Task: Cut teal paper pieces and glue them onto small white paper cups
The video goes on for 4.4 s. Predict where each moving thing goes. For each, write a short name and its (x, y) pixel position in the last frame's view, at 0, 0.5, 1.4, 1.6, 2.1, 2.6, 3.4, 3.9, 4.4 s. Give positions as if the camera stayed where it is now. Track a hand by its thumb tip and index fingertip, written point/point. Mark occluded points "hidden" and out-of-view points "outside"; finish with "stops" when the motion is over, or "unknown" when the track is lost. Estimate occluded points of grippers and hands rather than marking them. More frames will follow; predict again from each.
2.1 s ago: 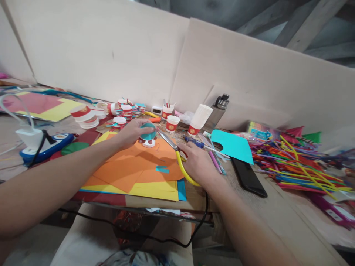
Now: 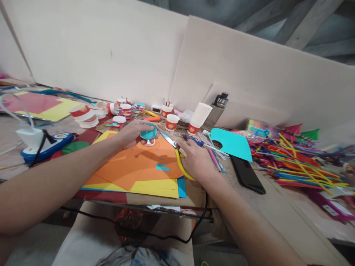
scissors with yellow and red handles: (177, 149) (177, 148) (178, 150) (179, 148) (178, 151) (178, 151) (179, 151) (182, 141) (179, 144)
teal-lined paper cup base: (149, 132) (149, 134) (149, 135) (149, 135) (157, 141) (162, 144) (156, 137) (152, 132) (150, 131)
left hand: (156, 128)/(156, 135) (157, 131)/(157, 135) (157, 132)/(155, 135) (157, 129)/(156, 133) (162, 137)/(162, 142) (163, 144)/(166, 147) (160, 132)/(160, 134) (157, 126)/(157, 128) (155, 125)/(156, 126)
right hand: (182, 152)/(177, 144) (182, 151)/(177, 143) (182, 152)/(178, 147) (185, 152)/(181, 147) (177, 148)/(178, 144) (169, 149)/(170, 155) (183, 154)/(185, 153) (185, 149)/(182, 137) (182, 149)/(179, 139)

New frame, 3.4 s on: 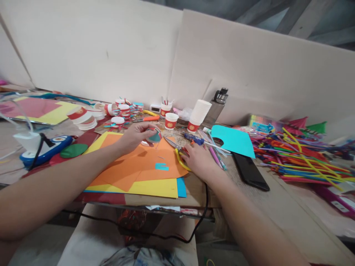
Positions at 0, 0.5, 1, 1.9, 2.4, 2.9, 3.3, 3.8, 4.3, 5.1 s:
scissors with yellow and red handles: (178, 150) (181, 139) (178, 143) (176, 144) (175, 145) (184, 138) (177, 132) (176, 130) (176, 130) (182, 130)
teal-lined paper cup base: (154, 136) (149, 132) (148, 130) (147, 133) (148, 135) (152, 132) (156, 129) (163, 140) (160, 144) (157, 135)
left hand: (158, 131)/(158, 133) (154, 125)/(154, 127) (153, 124)/(153, 126) (154, 127)/(155, 129) (156, 129)/(155, 132) (156, 125)/(152, 126) (157, 128)/(153, 126) (162, 142)/(166, 140) (160, 133)/(169, 138) (155, 137)/(164, 129)
right hand: (183, 153)/(184, 152) (185, 148)/(181, 136) (181, 148)/(178, 137) (181, 148)/(177, 138) (182, 148)/(176, 138) (178, 145)/(178, 140) (163, 141)/(171, 132) (169, 142)/(173, 126) (165, 142)/(174, 125) (172, 136)/(178, 126)

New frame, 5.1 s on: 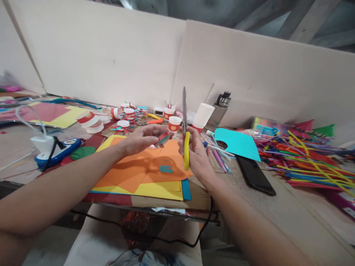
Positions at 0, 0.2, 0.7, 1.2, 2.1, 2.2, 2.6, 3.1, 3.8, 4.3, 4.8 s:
scissors with yellow and red handles: (186, 134) (186, 133) (183, 138) (177, 139) (179, 148) (178, 148) (173, 153) stops
teal-lined paper cup base: (162, 138) (161, 138) (162, 143) (168, 145) (152, 121) (151, 121) (153, 122) stops
left hand: (160, 140)/(169, 133) (158, 139)/(168, 131) (159, 145)/(170, 136) (165, 152)/(173, 138) (150, 126)/(156, 114) (149, 126)/(157, 114) (149, 127)/(159, 116) (148, 129)/(159, 117) (150, 129)/(160, 117) (152, 127)/(160, 118) (153, 125)/(161, 119)
right hand: (177, 139)/(183, 129) (180, 138)/(179, 134) (174, 140)/(176, 139) (167, 146)/(172, 137) (169, 153)/(173, 155) (168, 154)/(173, 157) (166, 158)/(168, 161) (167, 157)/(169, 160) (168, 155)/(173, 162) (168, 155)/(174, 162) (167, 158)/(171, 161)

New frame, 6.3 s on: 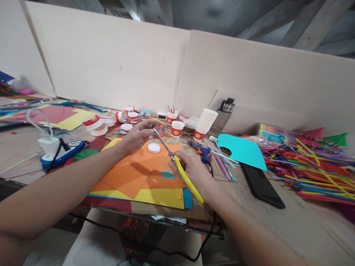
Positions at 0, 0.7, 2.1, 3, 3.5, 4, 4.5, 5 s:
scissors with yellow and red handles: (175, 159) (176, 159) (176, 159) (179, 158) (178, 158) (179, 158) (177, 157) (185, 150)
left hand: (157, 131)/(163, 125) (156, 131)/(163, 125) (155, 130)/(161, 124) (154, 130)/(162, 125) (154, 131)/(163, 125) (155, 131)/(163, 126) (157, 129)/(158, 126) (157, 128)/(156, 128)
right hand: (170, 162)/(172, 168) (170, 163)/(174, 168) (172, 163)/(177, 170) (172, 162)/(177, 169) (172, 161)/(177, 170) (173, 162)/(178, 170) (169, 162)/(174, 169) (186, 154)/(180, 147)

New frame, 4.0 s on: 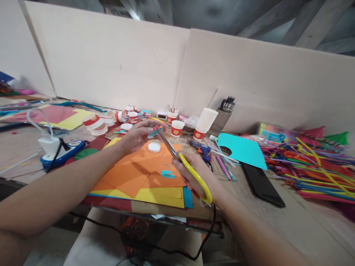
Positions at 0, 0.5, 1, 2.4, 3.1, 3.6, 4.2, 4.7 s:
scissors with yellow and red handles: (179, 157) (178, 156) (185, 150) (183, 154) (182, 154) (182, 154) (184, 155) (186, 155)
teal-lined paper cup base: (155, 132) (154, 129) (152, 131) (153, 136) (155, 138) stops
left hand: (155, 130)/(163, 125) (157, 129)/(158, 126) (157, 128)/(156, 128) (159, 132)/(158, 133) (162, 134)/(162, 137) (161, 133)/(163, 137) (161, 134)/(162, 139) (161, 135)/(162, 135)
right hand: (173, 161)/(178, 169) (169, 162)/(174, 168) (186, 154)/(180, 146) (185, 158)/(183, 149) (186, 157)/(183, 149) (187, 158)/(182, 150) (192, 160)/(183, 149) (188, 158)/(183, 152)

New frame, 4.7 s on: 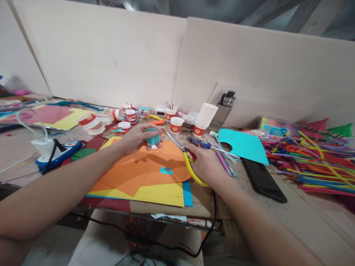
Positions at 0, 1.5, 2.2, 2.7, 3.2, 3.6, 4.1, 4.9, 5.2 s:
scissors with yellow and red handles: (185, 152) (190, 147) stops
teal-lined paper cup base: (153, 136) (155, 130) (143, 123) (152, 127) (154, 127) (155, 129) (157, 130) (155, 133) (151, 130)
white paper cup base: (153, 146) (153, 146) (152, 141) (157, 127) (160, 127) (160, 128) (161, 128) (160, 132) (152, 126)
left hand: (159, 132)/(159, 133) (154, 134)/(153, 134) (148, 124)/(148, 123) (156, 132)/(160, 128) (155, 126)/(155, 134) (155, 126)/(163, 131) (157, 128)/(165, 126) (159, 130)/(163, 134) (152, 125)/(157, 123)
right hand: (187, 155)/(182, 149) (160, 133)/(160, 127) (152, 143)/(152, 136) (153, 133)/(159, 120) (156, 133)/(162, 120) (157, 132)/(163, 122) (159, 129)/(165, 126) (158, 138)/(161, 127) (161, 129)/(165, 122)

